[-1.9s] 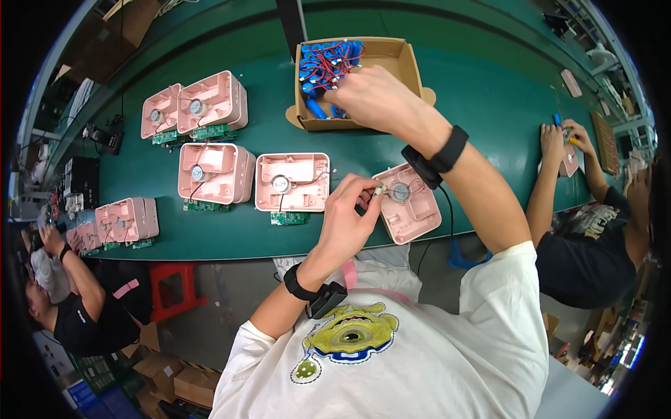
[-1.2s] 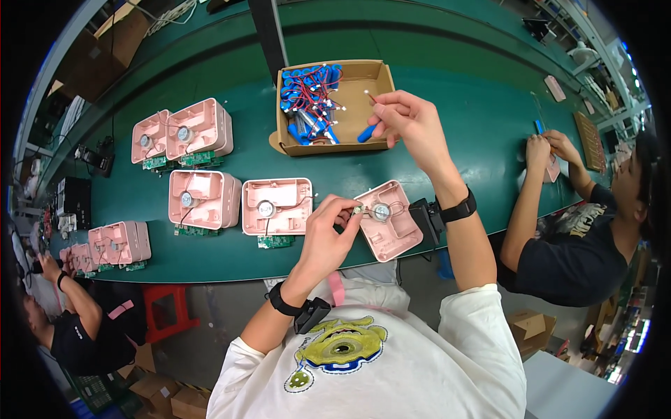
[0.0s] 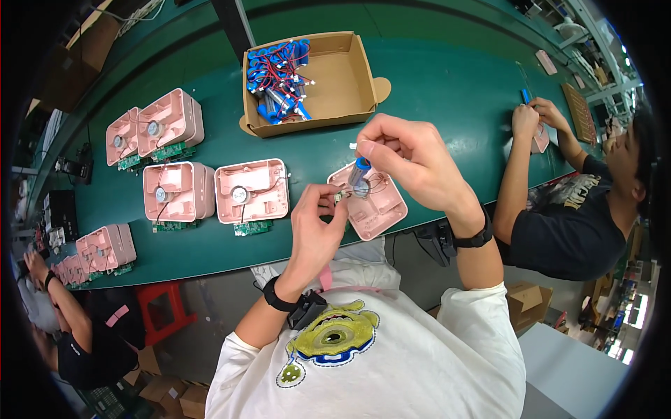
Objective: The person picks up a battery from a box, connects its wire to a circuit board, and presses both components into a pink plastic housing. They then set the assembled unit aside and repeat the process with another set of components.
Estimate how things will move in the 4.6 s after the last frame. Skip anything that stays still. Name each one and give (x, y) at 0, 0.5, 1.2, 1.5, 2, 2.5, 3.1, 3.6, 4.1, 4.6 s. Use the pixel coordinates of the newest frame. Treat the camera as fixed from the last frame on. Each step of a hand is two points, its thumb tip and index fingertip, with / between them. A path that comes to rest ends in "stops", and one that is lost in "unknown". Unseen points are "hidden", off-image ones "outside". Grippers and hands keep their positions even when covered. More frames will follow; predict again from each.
pink plastic housing with speaker: (370, 200) (374, 196) (372, 193) (372, 193) (372, 193) (377, 190) (445, 145) stops
green circuit board: (340, 197) (340, 185) (344, 185) (345, 186) (349, 186) hidden hidden (454, 159) stops
blue battery with wire: (359, 173) (368, 167) (378, 161) (379, 163) (379, 163) (368, 172) (444, 123) stops
pink plastic housing with speaker: (252, 191) (252, 191) (252, 191) (252, 191) (252, 191) (252, 191) (252, 191) (271, 177) (294, 175) (296, 175)
green circuit board: (253, 227) (253, 227) (253, 227) (253, 227) (253, 227) (253, 227) (253, 227) (259, 211) (261, 191) (262, 183)
left hand: (343, 201)/(336, 192) (344, 188)/(337, 181) (347, 189)/(343, 182) (347, 191)/(342, 185) (350, 192)/(347, 184) (349, 227)/(356, 203) (248, 230)/(223, 222) (258, 209)/(235, 196) (260, 187)/(253, 176) (272, 185)/(263, 178)
right hand: (365, 150)/(367, 154) (368, 168)/(370, 162) (361, 185)/(362, 184) (360, 186)/(362, 186) (360, 186)/(364, 184) (381, 228)/(378, 210) (444, 168)/(447, 147) (311, 171)/(306, 165) (318, 160)/(309, 154) (296, 175)/(294, 171)

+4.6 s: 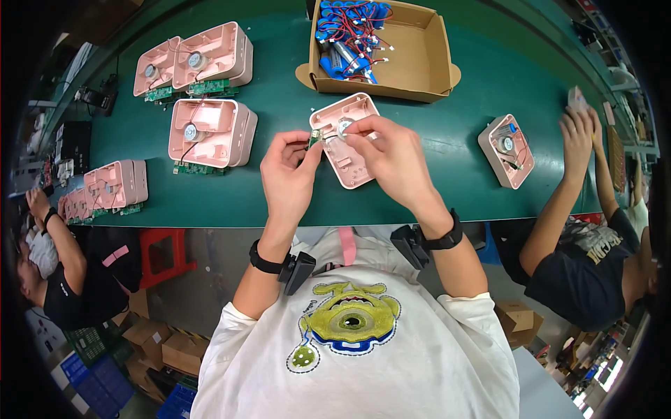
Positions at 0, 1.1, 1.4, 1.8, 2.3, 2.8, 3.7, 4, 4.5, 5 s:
blue battery with wire: hidden hidden hidden (361, 58) (390, 62) (410, 78) (382, 111) (343, 114) (337, 109) (355, 108)
left hand: (320, 145)/(310, 136) (327, 153)/(322, 136) (323, 154)/(318, 137) (327, 155)/(323, 138) (327, 151)/(324, 136) (328, 153)/(326, 138) (332, 153)/(324, 141) (329, 148)/(322, 135) stops
right hand: (351, 140)/(348, 135) (342, 140)/(343, 141) (376, 98)/(382, 90) (385, 48)/(378, 45) (432, 35)/(419, 22) (437, 38)/(427, 44) (421, 44)/(401, 55) (354, 66)/(344, 77) (347, 77)/(342, 83) (345, 129)/(347, 125)

